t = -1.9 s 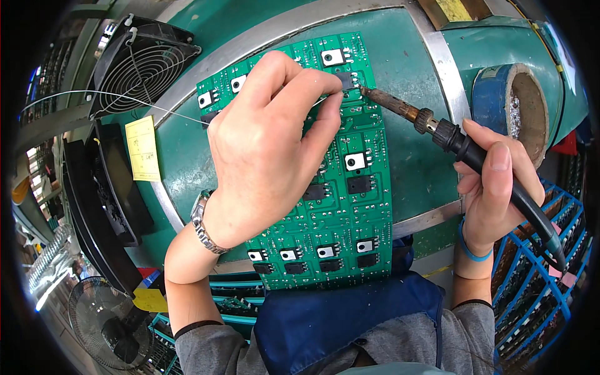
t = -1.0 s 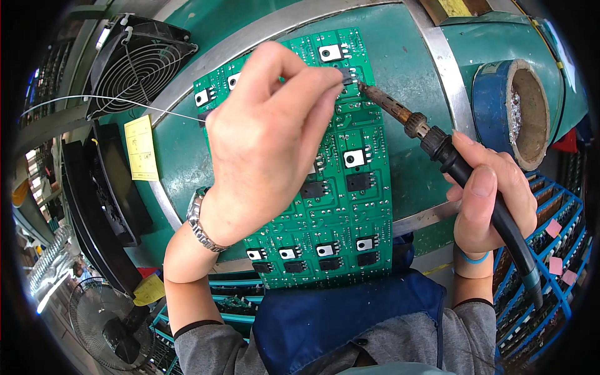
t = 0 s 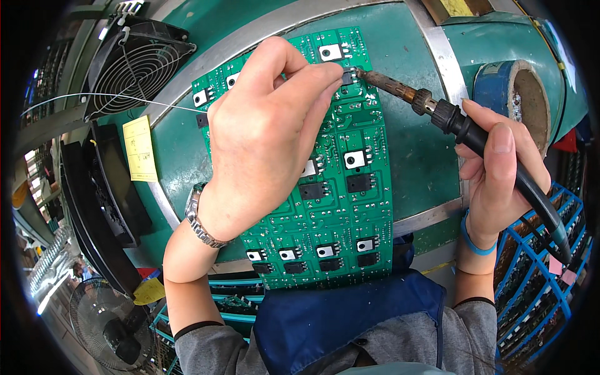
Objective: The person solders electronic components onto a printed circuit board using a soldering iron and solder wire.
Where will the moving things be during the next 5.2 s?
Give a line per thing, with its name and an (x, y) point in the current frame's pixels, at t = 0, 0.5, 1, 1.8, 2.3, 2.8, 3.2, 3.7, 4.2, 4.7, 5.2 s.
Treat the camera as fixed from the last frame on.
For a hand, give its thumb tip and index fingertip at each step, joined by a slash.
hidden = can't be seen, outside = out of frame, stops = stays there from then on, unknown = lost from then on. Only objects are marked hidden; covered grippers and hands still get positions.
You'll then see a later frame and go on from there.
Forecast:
green printed circuit board: (307, 161) (307, 161) (307, 161) (307, 161) (307, 161) (307, 161) (307, 161) (307, 161) (307, 161) (293, 160) (291, 175)
black-handled soldering iron: (471, 134) (479, 130) (474, 117) (464, 119) (475, 100) (469, 96) (468, 96) (477, 100) (549, 191) (547, 213) (491, 175)
thin silver solder wire: (145, 100) (142, 97) (141, 97) (142, 94) (144, 90) (145, 88) (147, 88) (141, 89) (92, 175) (118, 185) (118, 185)
left hand: (324, 84)/(334, 70) (314, 62)/(320, 46) (317, 70)/(323, 54) (316, 60)/(319, 44) (313, 59)/(319, 43) (315, 59)/(321, 44) (319, 61)/(324, 44) (315, 59)/(322, 38) (219, 157)/(213, 140) (332, 287)/(332, 244) (250, 276)/(257, 261)
right hand: (502, 118)/(469, 100) (512, 120)/(480, 100) (508, 101)/(473, 84) (492, 103)/(464, 88) (510, 82)/(473, 66) (500, 74)/(463, 62) (500, 76)/(463, 64) (510, 81)/(473, 66) (563, 203)/(559, 172) (559, 226)/(556, 196) (484, 179)/(494, 133)

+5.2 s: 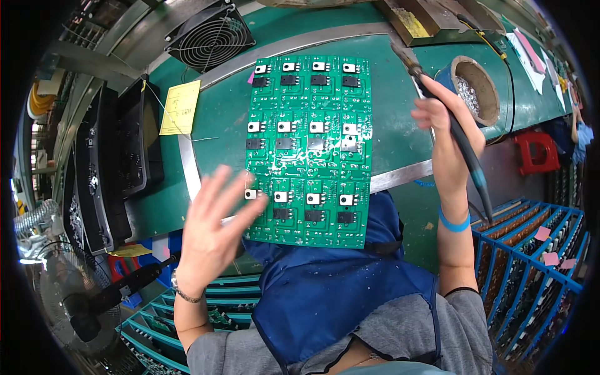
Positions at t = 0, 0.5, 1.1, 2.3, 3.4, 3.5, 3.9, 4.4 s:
green printed circuit board: (303, 145) (307, 147) (311, 144) (298, 124) (293, 124) stops
black-handled soldering iron: (437, 101) (372, 65) (390, 66) (490, 139) (432, 135) (433, 133) (439, 142) (439, 145)
thin silver solder wire: (166, 112) (166, 112) (166, 112) (148, 120) (113, 148) stops
left hand: (253, 231)/(267, 203) (281, 244)/(252, 205) (279, 233)/(240, 180) (195, 166)/(193, 162) (222, 181)/(206, 154) stops
right hand: (432, 101)/(431, 79) (354, 70)/(352, 44) (368, 69)/(369, 41) (490, 156)/(491, 134) (406, 157)/(423, 132) (406, 157)/(426, 133) (403, 167)/(434, 142) (405, 170)/(431, 144)

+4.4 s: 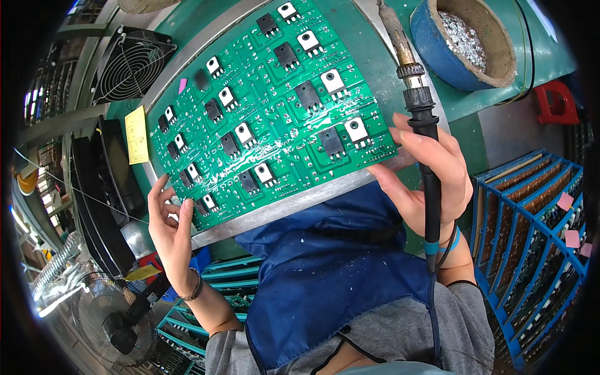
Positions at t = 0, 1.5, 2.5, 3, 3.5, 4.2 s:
green printed circuit board: (250, 116) (262, 127) (268, 135) (277, 133) (283, 136) (284, 142)
black-handled soldering iron: (424, 127) (418, 126) (422, 126) (425, 122) (436, 117) (449, 116)
left hand: (190, 201)/(165, 177) (158, 192)/(158, 185) (154, 180)/(150, 170) (165, 169)/(160, 155) (167, 175)/(163, 158) (153, 205)/(158, 175)
right hand: (377, 164)/(405, 133) (375, 168)/(401, 129) (374, 175)/(404, 132) (376, 174)/(408, 130) (384, 174)/(418, 127) (403, 163)/(442, 120)

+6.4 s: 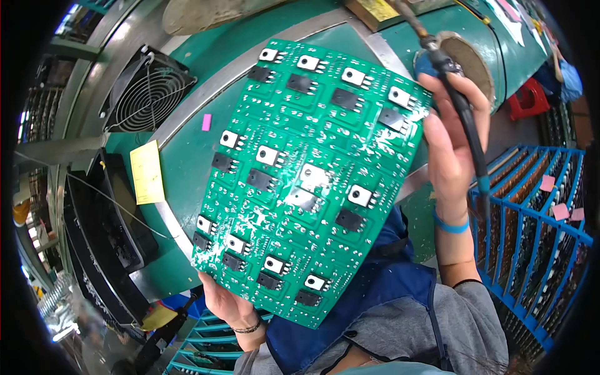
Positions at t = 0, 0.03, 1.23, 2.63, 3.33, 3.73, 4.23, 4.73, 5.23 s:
green printed circuit board: (292, 171) (294, 169) (292, 184) (309, 187) (309, 187) (317, 187) (321, 186) (314, 182) (320, 179)
black-handled soldering iron: (454, 89) (452, 87) (435, 84) (433, 80) (436, 77) (438, 81) (439, 80) (440, 76) (437, 74)
left hand: (197, 275)/(205, 244) (197, 275)/(204, 244) (195, 316)/(212, 270) (232, 325)/(233, 279) (242, 316)/(238, 270) (248, 324)/(237, 282) (260, 326)/(244, 282) (232, 315)/(233, 281) (248, 322)/(236, 272)
right hand: (430, 121)/(452, 74) (429, 118)/(450, 73) (415, 99)/(424, 60) (421, 100)/(431, 63) (424, 100)/(435, 64) stops

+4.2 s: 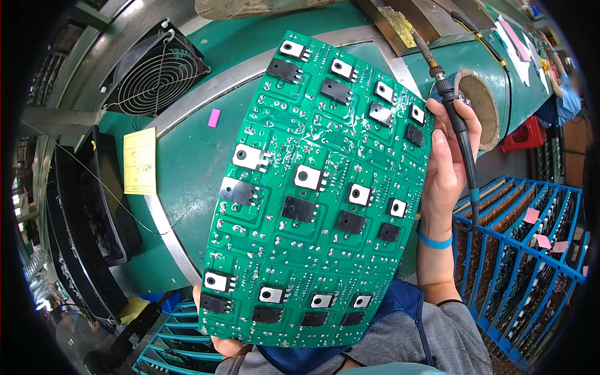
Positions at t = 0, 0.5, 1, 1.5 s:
left hand: (246, 335)/(230, 289) (224, 326)/(223, 289) (240, 333)/(225, 279) (236, 319)/(227, 262)
right hand: (436, 133)/(452, 99) (439, 132)/(458, 101) (440, 132)/(456, 100) (437, 120)/(452, 91)

